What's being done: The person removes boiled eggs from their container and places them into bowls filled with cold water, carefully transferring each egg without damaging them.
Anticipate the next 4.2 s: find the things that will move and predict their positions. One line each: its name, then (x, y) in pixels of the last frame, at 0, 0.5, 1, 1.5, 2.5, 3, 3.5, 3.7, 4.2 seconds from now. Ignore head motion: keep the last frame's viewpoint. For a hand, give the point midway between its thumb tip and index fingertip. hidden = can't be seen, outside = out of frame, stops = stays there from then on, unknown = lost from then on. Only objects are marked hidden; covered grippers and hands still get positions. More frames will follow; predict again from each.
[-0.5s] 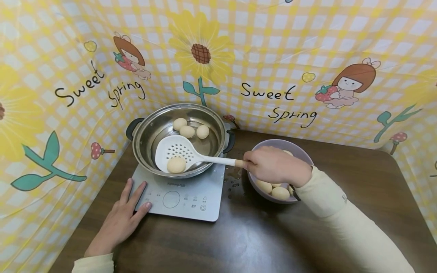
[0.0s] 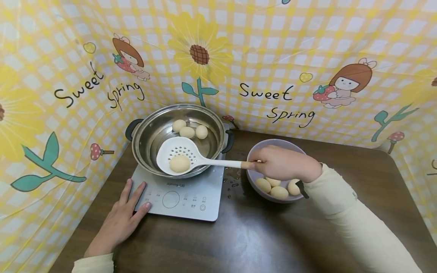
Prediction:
white slotted spoon with wooden handle: (201, 161) (220, 162) (242, 162) (261, 166) (294, 163) (303, 143) (291, 140) (277, 131) (228, 126)
pale boiled egg: (180, 164) (198, 161) (220, 160) (240, 163) (273, 163) (259, 173) stops
right hand: (245, 168) (264, 173) (287, 178) (307, 185) (330, 191) (335, 176) (321, 174) (308, 168) (264, 149)

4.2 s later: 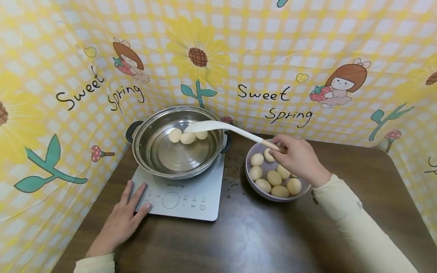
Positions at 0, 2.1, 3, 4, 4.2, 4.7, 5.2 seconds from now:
white slotted spoon with wooden handle: (227, 127) (200, 159) (239, 151) (296, 174) (303, 169) (313, 144) (266, 141)
pale boiled egg: (175, 136) (172, 155) (217, 137) (272, 158) (272, 161) (268, 167) (268, 167)
right hand: (262, 149) (238, 164) (280, 161) (330, 194) (338, 193) (345, 180) (304, 172)

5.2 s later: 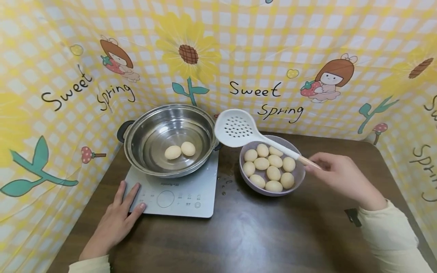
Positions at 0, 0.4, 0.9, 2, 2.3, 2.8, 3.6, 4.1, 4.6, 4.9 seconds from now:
white slotted spoon with wooden handle: (259, 137) (217, 137) (207, 144) (194, 156) (190, 160) (201, 159) (239, 154) (256, 158) (279, 167) (290, 166)
pale boiled egg: (188, 149) (188, 149) (188, 149) (164, 164) (161, 163) (173, 159) (214, 151) (231, 153) (255, 160) (267, 162)
right hand: (296, 167) (256, 154) (245, 159) (230, 164) (227, 168) (238, 168) (275, 169) (293, 175) (315, 187) (326, 194)

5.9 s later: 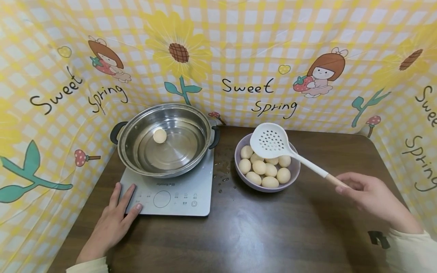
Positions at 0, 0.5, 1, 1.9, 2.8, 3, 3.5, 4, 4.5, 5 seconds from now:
white slotted spoon with wooden handle: (290, 152) (285, 160) (265, 126) (189, 125) (176, 143) (176, 150) (181, 155) (183, 157) (189, 155) (211, 150)
pale boiled egg: (160, 136) (160, 136) (160, 136) (160, 136) (143, 164) (147, 166) (157, 165) (154, 163) (163, 156) (186, 149)
right hand: (325, 184) (320, 186) (294, 160) (218, 143) (210, 157) (211, 161) (216, 165) (215, 167) (222, 163) (245, 163)

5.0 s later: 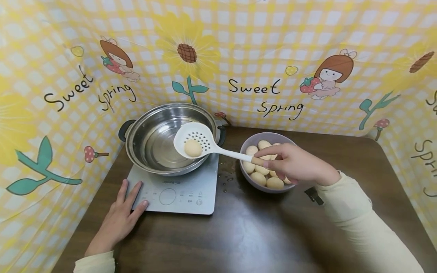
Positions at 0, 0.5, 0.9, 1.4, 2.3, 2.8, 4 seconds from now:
white slotted spoon with wooden handle: (216, 149) (246, 150) (266, 156) (294, 156) (320, 141) (317, 146) hidden
pale boiled egg: (193, 148) (222, 146) (244, 152) (270, 154) (271, 159) stops
right hand: (250, 163) (281, 166) (303, 175) (327, 185) (336, 202) (333, 206) unknown

